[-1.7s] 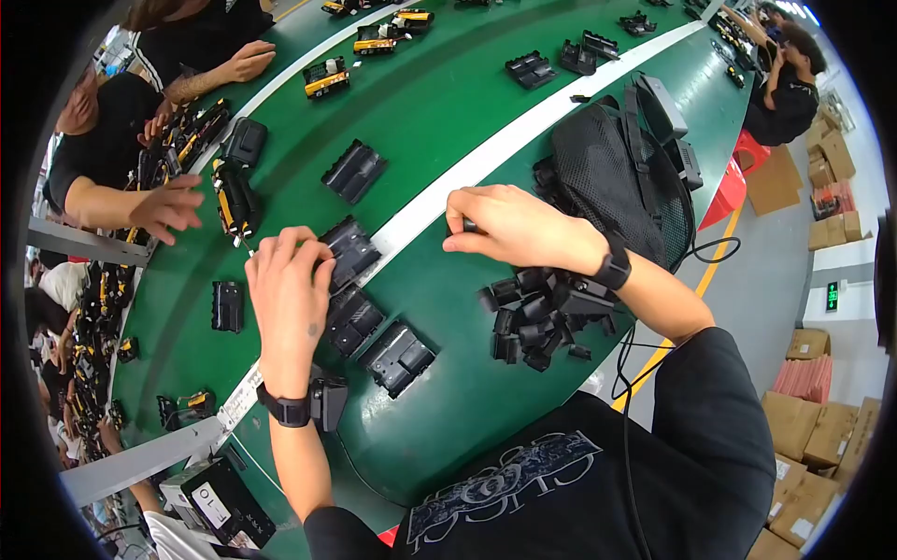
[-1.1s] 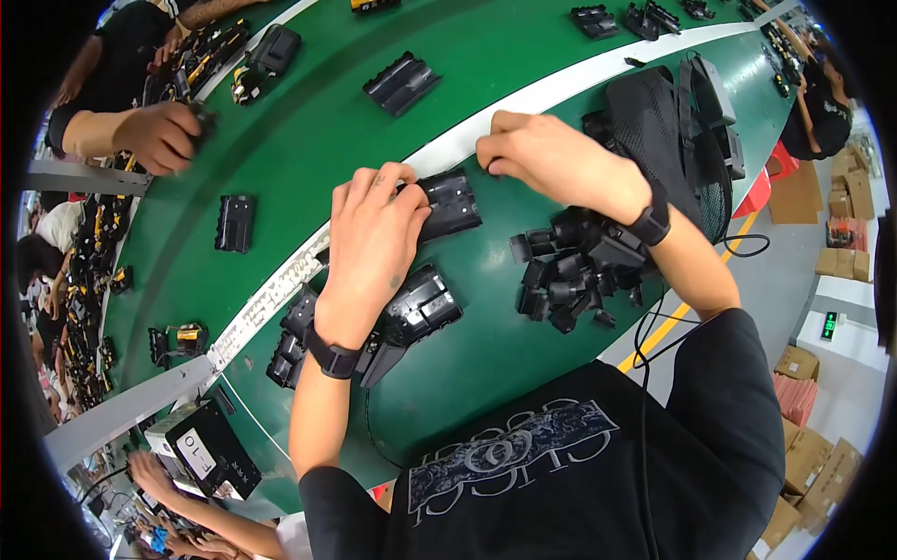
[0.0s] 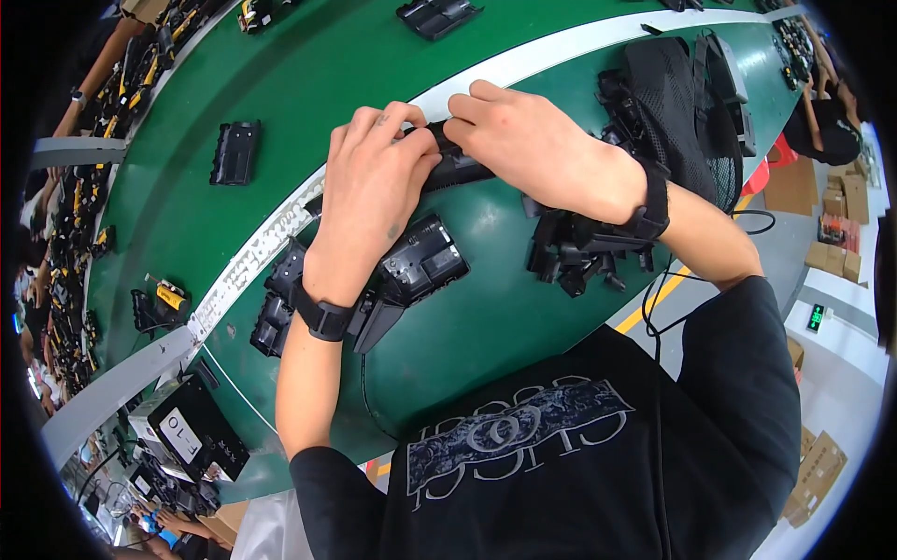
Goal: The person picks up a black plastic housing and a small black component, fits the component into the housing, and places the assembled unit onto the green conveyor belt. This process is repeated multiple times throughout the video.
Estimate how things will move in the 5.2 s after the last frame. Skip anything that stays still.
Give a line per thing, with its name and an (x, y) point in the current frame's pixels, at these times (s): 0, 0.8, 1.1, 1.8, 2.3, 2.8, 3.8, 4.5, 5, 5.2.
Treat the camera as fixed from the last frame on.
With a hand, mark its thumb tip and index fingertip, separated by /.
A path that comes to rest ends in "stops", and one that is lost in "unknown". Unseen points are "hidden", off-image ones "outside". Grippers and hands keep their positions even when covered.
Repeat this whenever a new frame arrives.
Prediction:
black plastic housing: (448, 157) (454, 162) (441, 131) (482, 3) stops
black plastic housing: (235, 153) (235, 153) (235, 153) (269, 138) (439, 179) (466, 177) (410, 55) (436, 34) stops
black plastic housing: (358, 204) (358, 204) (358, 204) (358, 204) (358, 204) (359, 204) (361, 203) (380, 209) (411, 234) (419, 207)
black plastic housing: (422, 260) (422, 260) (422, 260) (422, 260) (422, 260) (422, 260) (422, 260) (434, 278) (468, 307) (468, 307)
left hand: (428, 159)/(424, 151) (359, 119)/(353, 99) (242, 144)/(229, 139) (272, 134)/(255, 139) (396, 152)/(388, 142) (427, 163)/(421, 154) (368, 228)/(346, 227) (346, 191)/(343, 184) (383, 249)/(376, 238) (399, 219)/(388, 211)
right hand: (486, 147)/(472, 137) (463, 139)/(472, 130) (458, 119)/(464, 111) (529, 196)/(547, 164) (516, 160)/(518, 142) (489, 150)/(487, 134) (413, 57)/(408, 35) (530, 181)/(536, 165) (505, 179)/(511, 161) (442, 207)/(442, 189)

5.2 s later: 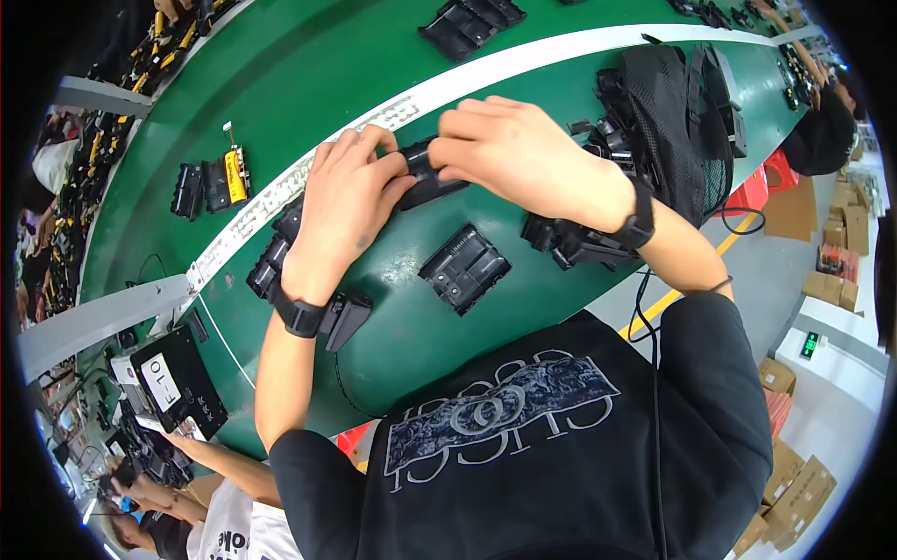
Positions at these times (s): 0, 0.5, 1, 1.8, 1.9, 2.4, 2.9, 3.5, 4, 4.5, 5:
black plastic housing: (428, 172) (430, 172) (425, 168) (443, 187) (453, 182) (450, 182) (470, 170) (470, 152) (456, 165) (448, 154) (454, 158)
black and yellow battery unit: (227, 179) (227, 179) (238, 147) (149, 137) (143, 140) (148, 136) (157, 129) stops
left hand: (407, 186)/(398, 178) (412, 177)/(403, 171) (276, 143)/(246, 132) (149, 151)/(143, 140) (152, 151)/(144, 140) (165, 106)/(151, 98) (443, 183)/(446, 179) (435, 171)/(442, 165) (440, 161)/(442, 158) (434, 158)/(437, 151) (431, 142)/(435, 131)
right hand: (449, 172)/(450, 154) (448, 163)/(449, 150) (459, 173)/(460, 157) (480, 186)/(478, 173) (487, 191)/(485, 178) (484, 184)/(482, 169) (484, 167)/(484, 155) (488, 168)/(493, 159) (473, 170)/(472, 157) (464, 149)/(461, 142) (484, 148)/(478, 137)

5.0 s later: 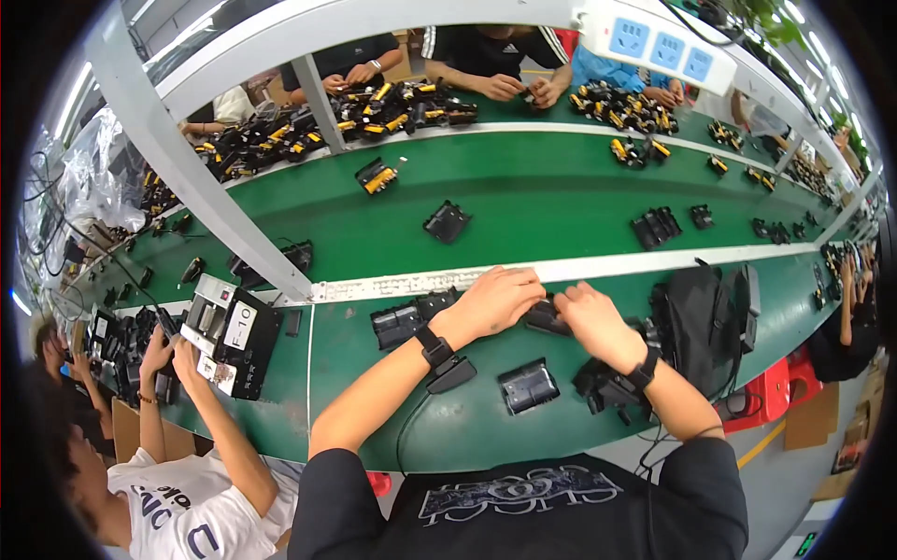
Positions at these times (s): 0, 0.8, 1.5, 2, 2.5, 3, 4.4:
black plastic housing: (548, 316) (539, 293) (589, 228) (638, 238) stops
black plastic housing: (447, 221) (447, 221) (447, 221) (447, 221) (532, 240) (566, 292) (563, 231)
black and yellow battery unit: (376, 176) (393, 166) (407, 162) (491, 178) (491, 178) (491, 178) hidden
left hand: (536, 302)/(541, 296) (403, 198)/(397, 180) (394, 203)/(390, 177) (465, 209)/(463, 198) (499, 259)/(495, 251) (523, 319)/(527, 304) (434, 312)/(438, 286)
right hand: (564, 322)/(563, 313) (571, 340)/(572, 329) (606, 247)/(608, 241) (623, 343)/(625, 325) (629, 336)/(632, 329) (585, 313)/(584, 306) (572, 249)/(576, 236)

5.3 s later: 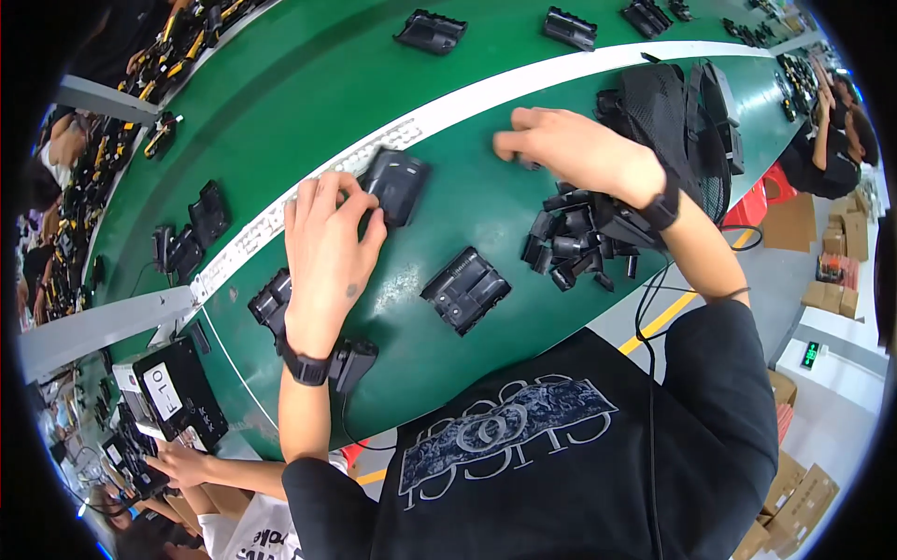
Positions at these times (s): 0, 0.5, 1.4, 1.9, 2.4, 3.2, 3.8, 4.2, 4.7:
black plastic housing: (392, 186) (426, 201) (437, 192) (407, 107) (448, 49) stops
black plastic housing: (465, 290) (465, 290) (465, 290) (465, 290) (427, 234) (418, 229) (425, 230) (411, 232) (417, 75)
black plastic housing: (209, 213) (209, 213) (209, 213) (209, 213) (209, 213) (209, 213) (209, 213) (209, 213) (299, 130)
left hand: (377, 223)/(370, 213) (409, 211)/(397, 201) (422, 199)/(409, 193) (431, 220)/(413, 199) (439, 257)/(426, 234) (411, 221)/(413, 210) (419, 223)/(414, 218) (405, 215)/(398, 204) (285, 127)/(292, 100)
right hand: (534, 168)/(531, 159) (469, 190)/(463, 176) (459, 187)/(453, 179) (432, 106)/(432, 96) (570, 193)/(560, 171) (540, 176)/(544, 164) (448, 213)/(443, 201) (444, 197)/(441, 191) (541, 112)/(534, 95)

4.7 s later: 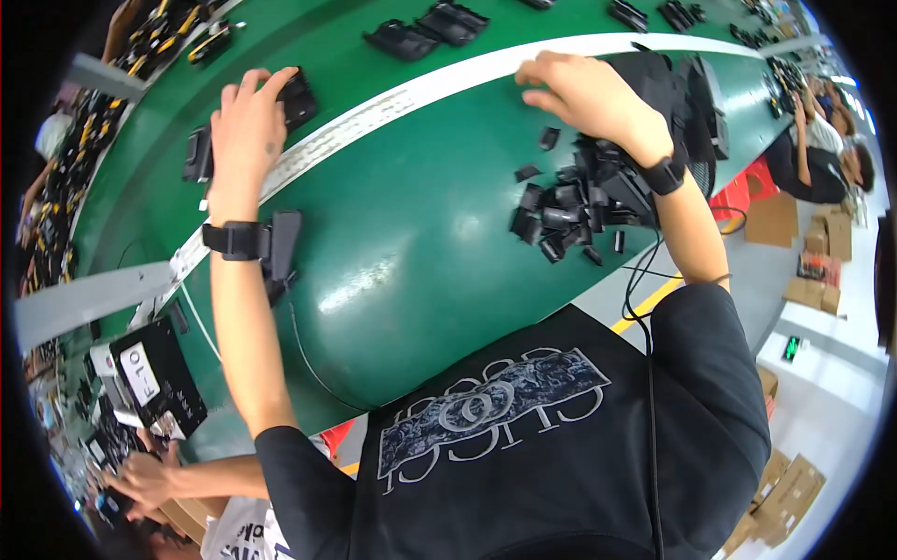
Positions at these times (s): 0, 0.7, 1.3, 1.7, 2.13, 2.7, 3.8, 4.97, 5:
black plastic housing: (292, 99) (338, 96) (437, 160) (440, 158) (435, 150) (447, 138) hidden hidden hidden
black plastic housing: (184, 205) (184, 205) (184, 205) (184, 205) (184, 205) (184, 205) (350, 85) (415, 160) (416, 161)
small black plastic component: hidden hidden (445, 151) (437, 150) (444, 145) (471, 139) hidden hidden hidden
left hand: (275, 101)/(284, 73) (307, 105)/(303, 96) (406, 167)/(398, 162) (414, 165)/(406, 160) (415, 154)/(407, 154) (419, 155)/(420, 154) (312, 144)/(308, 136) (386, 172)/(383, 167) (390, 179)/(386, 176)
right hand: (533, 91)/(527, 75) (551, 148)/(541, 134) (452, 156)/(453, 142) (451, 152)/(456, 141) (461, 154)/(470, 146) (479, 131)/(484, 125) (530, 125)/(524, 98) (524, 149)/(523, 141) (530, 146)/(528, 137)

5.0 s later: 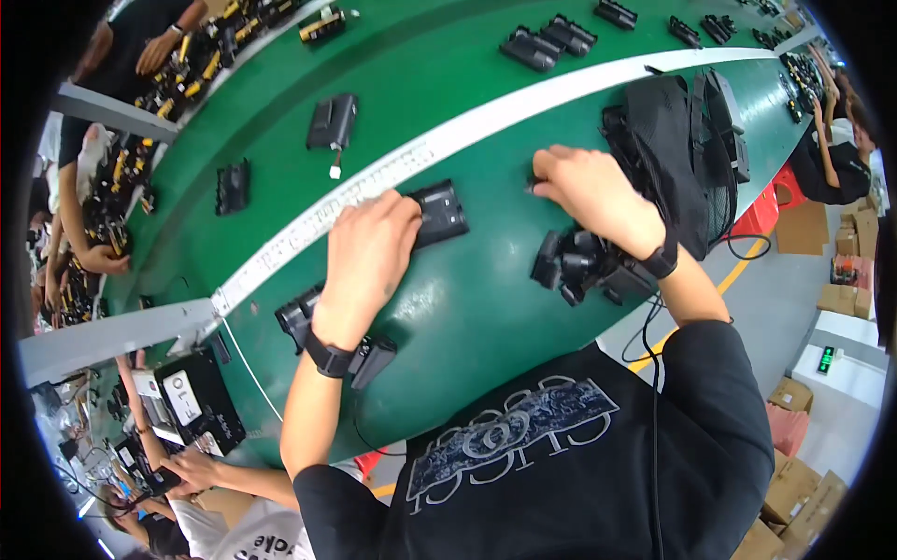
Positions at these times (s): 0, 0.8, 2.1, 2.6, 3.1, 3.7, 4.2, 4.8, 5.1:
black plastic housing: (300, 314) (300, 314) (300, 314) (337, 310) (382, 278) (410, 256) (420, 250) (427, 244) (421, 242)
black plastic housing: (432, 214) (439, 224) (262, 168) stops
left hand: (413, 226)/(408, 223) (429, 217)/(425, 212) (239, 270)/(232, 242) (348, 314)/(341, 308) (382, 273)/(377, 269) (392, 259)/(384, 262) (412, 253)/(404, 250) (416, 247)/(408, 243) (410, 245)/(403, 239)
right hand: (547, 183)/(545, 175) (467, 204)/(453, 200) (558, 241)/(551, 217) (546, 292)/(540, 252) (521, 304)/(510, 286) (495, 226)/(496, 223) (447, 240)/(447, 230) (452, 229)/(447, 220) (454, 220)/(447, 210)

